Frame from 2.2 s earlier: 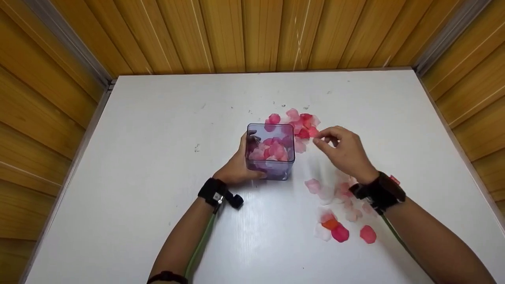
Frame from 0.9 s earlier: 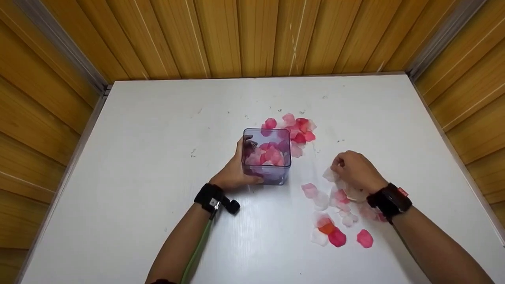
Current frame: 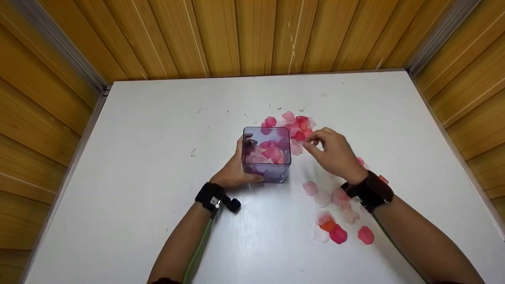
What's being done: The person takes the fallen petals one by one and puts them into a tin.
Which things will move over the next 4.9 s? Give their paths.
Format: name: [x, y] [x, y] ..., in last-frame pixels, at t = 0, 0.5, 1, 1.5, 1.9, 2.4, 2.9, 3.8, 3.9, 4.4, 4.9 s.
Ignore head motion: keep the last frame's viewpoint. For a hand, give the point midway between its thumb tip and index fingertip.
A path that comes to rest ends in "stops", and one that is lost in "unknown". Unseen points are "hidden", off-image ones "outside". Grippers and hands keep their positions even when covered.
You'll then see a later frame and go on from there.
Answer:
thin white petal: hidden [330, 171] [312, 147] [272, 153] hidden hidden hidden hidden hidden hidden hidden
rose pink petal: [360, 162] [360, 162] [360, 162] [360, 162] [357, 162] [354, 163] [320, 140] hidden hidden hidden hidden
light pink petal: hidden hidden hidden hidden hidden hidden hidden [351, 164] [351, 164] [346, 159] [287, 145]
right hand: [308, 149] [337, 171] [321, 150] [282, 151] [334, 147] [356, 165] [324, 145] [337, 146] [350, 152] [351, 159] [293, 146]

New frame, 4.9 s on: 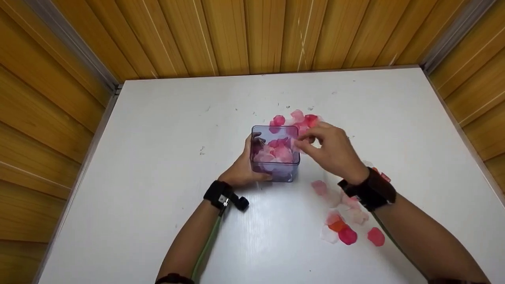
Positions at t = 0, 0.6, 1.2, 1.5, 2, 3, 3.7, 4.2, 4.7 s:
pale pink petal: hidden hidden [363, 165] [344, 147] [314, 150] [281, 147] stops
red-orange petal: [374, 178] [374, 178] [374, 178] [347, 159] [314, 158] [308, 173] [310, 172] [308, 135] [272, 161]
hot pink petal: [364, 178] [364, 178] [364, 178] [347, 171] stops
right hand: [302, 146] [339, 147] [364, 163] [343, 147] [313, 151] [289, 149] [318, 173] [314, 141] [303, 143]

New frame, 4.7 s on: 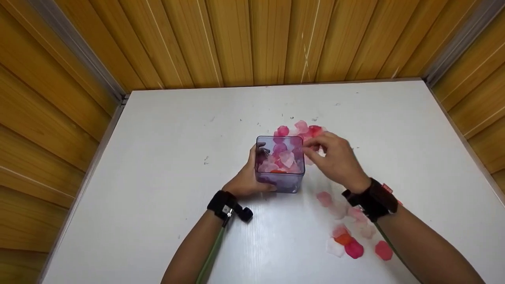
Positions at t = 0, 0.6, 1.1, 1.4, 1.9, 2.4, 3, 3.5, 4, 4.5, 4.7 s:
orange petal: hidden [336, 172] [322, 151] [291, 149] [286, 150] stops
crimson petal: hidden [347, 170] [316, 174] [316, 174] [316, 174] [316, 174] [316, 174] [316, 174] [315, 174] [320, 169] [317, 150]
hot pink petal: [350, 185] [350, 185] [350, 185] [350, 185] [350, 185] [350, 184] [316, 147] [271, 157] hidden hidden hidden
right hand: [308, 153] [342, 176] [327, 158] [296, 153] [321, 152] [354, 183] [323, 149] [283, 152] [323, 172] [328, 171] [323, 157]

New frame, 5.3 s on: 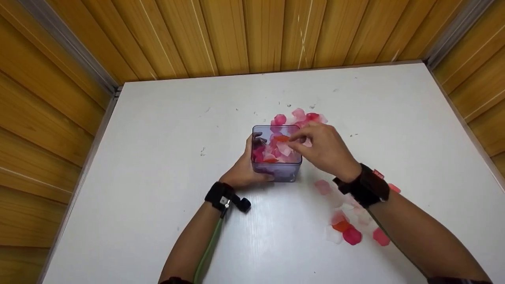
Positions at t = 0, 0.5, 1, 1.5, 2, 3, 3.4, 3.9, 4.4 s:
soft pink petal: [322, 187] [321, 187] [322, 171] [274, 149] hidden hidden hidden hidden hidden
translucent white petal: hidden hidden [325, 182] [327, 177] [328, 172] [296, 147] [275, 146] hidden hidden
right hand: [294, 147] [328, 184] [326, 170] [284, 147] [318, 151] [300, 145] [285, 146] [364, 170] [370, 177]

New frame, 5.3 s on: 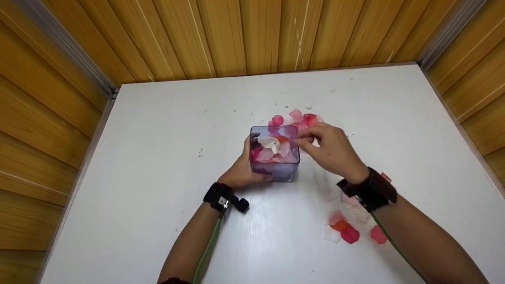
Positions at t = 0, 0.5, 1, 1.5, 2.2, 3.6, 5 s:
sheer pinkish-white petal: [346, 188] [346, 188] [346, 188] [343, 193] [302, 147] [281, 152] hidden
white petal: [328, 194] [328, 194] [328, 194] [328, 194] hidden [327, 180] hidden
right hand: [302, 144] [373, 180] [358, 191] [350, 190] [312, 145] [331, 181] [355, 193]

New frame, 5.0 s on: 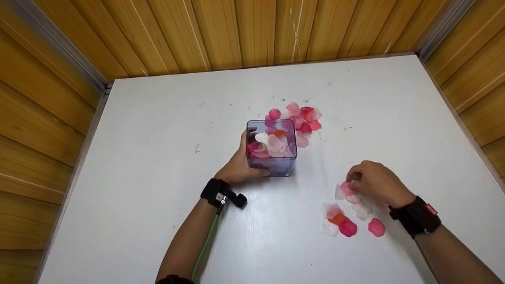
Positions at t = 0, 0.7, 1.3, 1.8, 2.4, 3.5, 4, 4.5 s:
pink and white petal: [347, 189] [315, 139] [283, 146] stops
coral and yellow petal: [385, 180] [385, 180] [385, 180] [385, 180] [385, 180] hidden [377, 180] [342, 160]
right hand: [352, 186] [327, 141] [295, 134] [312, 163] [312, 163] [349, 159] [381, 183] [349, 161]

